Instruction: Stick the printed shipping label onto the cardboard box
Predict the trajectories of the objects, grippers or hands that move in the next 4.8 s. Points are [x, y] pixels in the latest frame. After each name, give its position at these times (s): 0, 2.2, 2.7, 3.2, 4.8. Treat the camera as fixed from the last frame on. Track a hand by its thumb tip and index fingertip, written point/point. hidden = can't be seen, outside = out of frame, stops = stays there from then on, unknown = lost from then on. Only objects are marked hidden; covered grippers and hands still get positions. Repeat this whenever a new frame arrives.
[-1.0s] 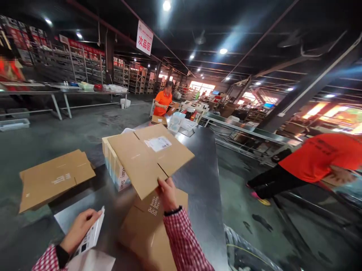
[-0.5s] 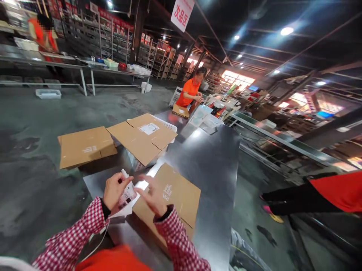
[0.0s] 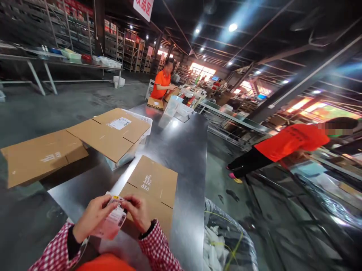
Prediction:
flattened cardboard box: [150, 194] [149, 197] [173, 178] [113, 133] [113, 133]
label backing paper strip: [111, 220] [130, 210] [129, 194] hidden [123, 227]
printed shipping label: [115, 212] [153, 184] [182, 161] [122, 123] [122, 123]
printed shipping label: hidden [135, 205] [133, 189] hidden [156, 180]
left hand: [119, 202]/[117, 207] [122, 214]/[119, 214] [119, 205]/[125, 207] unknown
right hand: [121, 202]/[120, 203] [173, 186]/[176, 187] [201, 190]/[201, 184] [143, 134]/[145, 131] [158, 183]/[165, 173]

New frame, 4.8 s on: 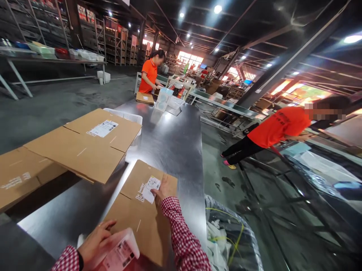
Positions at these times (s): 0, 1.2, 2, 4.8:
flattened cardboard box: [140, 218] [169, 186] [90, 147] [90, 147]
label backing paper strip: [116, 254] hidden [60, 250] hidden
printed shipping label: [150, 189] [181, 164] [107, 133] [107, 133]
printed shipping label: [120, 256] hidden outside [159, 194]
right hand: [153, 191]/[161, 177] [204, 188]/[202, 181] outside/[80, 261] unknown

